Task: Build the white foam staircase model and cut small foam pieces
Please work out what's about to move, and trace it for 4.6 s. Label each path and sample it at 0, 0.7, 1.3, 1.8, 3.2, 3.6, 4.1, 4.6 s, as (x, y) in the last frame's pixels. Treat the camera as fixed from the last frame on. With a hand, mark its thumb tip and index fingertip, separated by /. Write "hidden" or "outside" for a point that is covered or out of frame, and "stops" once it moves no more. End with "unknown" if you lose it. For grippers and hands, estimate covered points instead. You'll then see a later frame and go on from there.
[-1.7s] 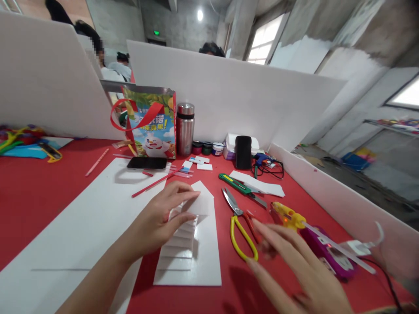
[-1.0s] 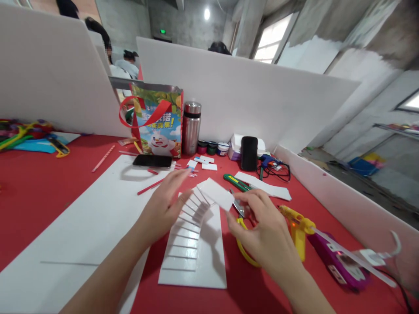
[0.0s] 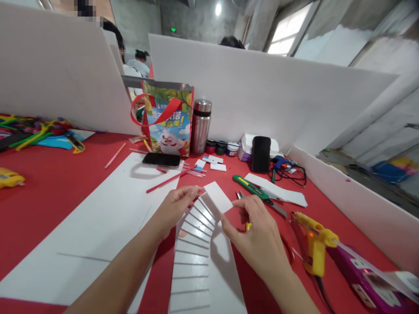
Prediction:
left hand: (200, 186)/(203, 191) (200, 188)/(200, 199) (201, 188)/(201, 199) (201, 188)/(200, 199) (204, 190)/(201, 198) (204, 190)/(199, 198) (201, 187)/(201, 201) (208, 195)/(202, 201)
right hand: (227, 213)/(232, 208) (221, 220)/(227, 213) (221, 219)/(227, 213) (221, 218)/(227, 212) (221, 219)/(227, 212) (220, 219)/(226, 211) (222, 208)/(229, 223) (217, 210)/(226, 222)

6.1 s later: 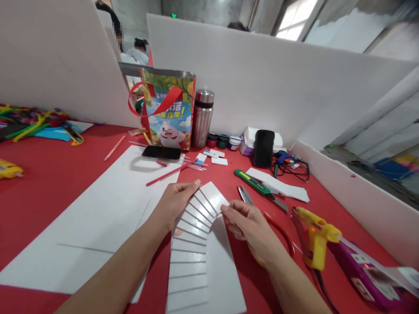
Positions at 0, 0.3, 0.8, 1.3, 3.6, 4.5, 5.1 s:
white foam staircase model: (198, 245) (198, 246) (197, 245) (200, 252) (202, 231) (210, 236) (211, 234)
left hand: (204, 182)/(202, 195) (207, 184)/(202, 194) (204, 181)/(201, 192) (178, 230)/(172, 231) (198, 235)/(180, 197) (219, 177)/(213, 188) (222, 179)/(212, 190)
right hand: (221, 204)/(231, 219) (221, 204)/(231, 219) (221, 204)/(230, 219) (235, 198)/(238, 212) (209, 297)/(216, 268) (232, 196)/(236, 214) (232, 198)/(236, 214)

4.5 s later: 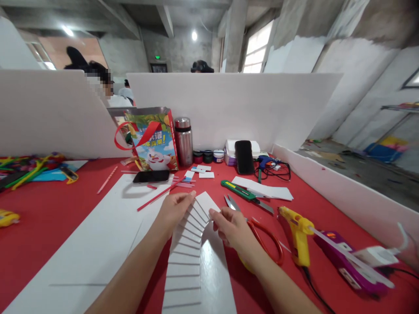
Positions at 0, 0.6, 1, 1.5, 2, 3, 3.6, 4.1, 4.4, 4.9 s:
white foam staircase model: (194, 249) (196, 247) (203, 239) (198, 236) (200, 219) (200, 201) (200, 200) (201, 202) stops
left hand: (198, 191)/(197, 202) (202, 192)/(197, 204) (206, 242)/(183, 208) (196, 225)/(183, 187) (193, 212)/(197, 168) (177, 213)/(172, 194) (172, 217)/(169, 199) (173, 216)/(169, 202) stops
right hand: (210, 207)/(218, 223) (211, 208)/(218, 223) (229, 193)/(221, 211) (259, 186)/(242, 194) (232, 193)/(225, 214) (222, 203)/(221, 206) (222, 201)/(224, 205) (221, 204)/(219, 206) (222, 203)/(221, 205) (223, 204)/(224, 206)

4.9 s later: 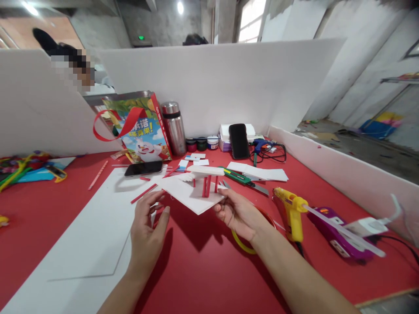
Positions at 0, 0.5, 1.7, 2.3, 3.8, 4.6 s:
white foam staircase model: (196, 188) (197, 182) (186, 186) (187, 186) (183, 180) (183, 181)
left hand: (168, 207)/(163, 192) (172, 204)/(170, 192) (167, 203)/(166, 189) (166, 203)/(166, 189) (158, 207)/(158, 203) (158, 205)/(160, 201)
right hand: (216, 190)/(218, 192) (210, 193)/(206, 195) (211, 194)/(207, 197) (212, 193)/(208, 197) (215, 195)/(202, 197) (216, 191)/(209, 196)

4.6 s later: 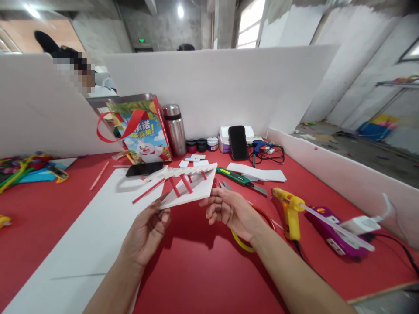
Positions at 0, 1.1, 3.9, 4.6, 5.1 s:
white foam staircase model: (184, 181) (182, 199) (186, 222) stops
left hand: (160, 204)/(161, 200) (146, 203)/(149, 193) (128, 195)/(137, 197) (135, 199)/(145, 209) (127, 197)/(142, 203)
right hand: (217, 190)/(209, 195) (228, 184)/(228, 189) (203, 214)/(201, 201) (255, 226)/(251, 219) (244, 220)/(240, 214)

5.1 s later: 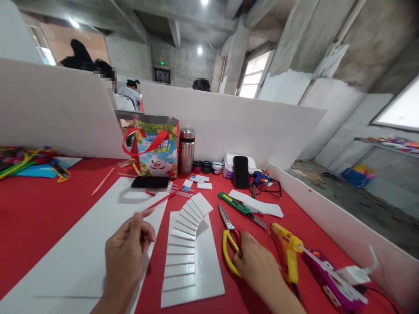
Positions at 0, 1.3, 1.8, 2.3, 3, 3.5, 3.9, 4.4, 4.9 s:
left hand: (143, 214)/(153, 221) (144, 220)/(148, 208) (143, 216)/(148, 208) (149, 225)/(147, 217) (178, 241)/(179, 233) (167, 247)/(169, 239) (169, 247)/(169, 240) (169, 245)/(169, 237) (168, 242)/(168, 235)
right hand: (245, 253)/(241, 246) (236, 246)/(239, 239) (234, 241)/(236, 238) (208, 294)/(215, 265) (210, 290)/(215, 263) stops

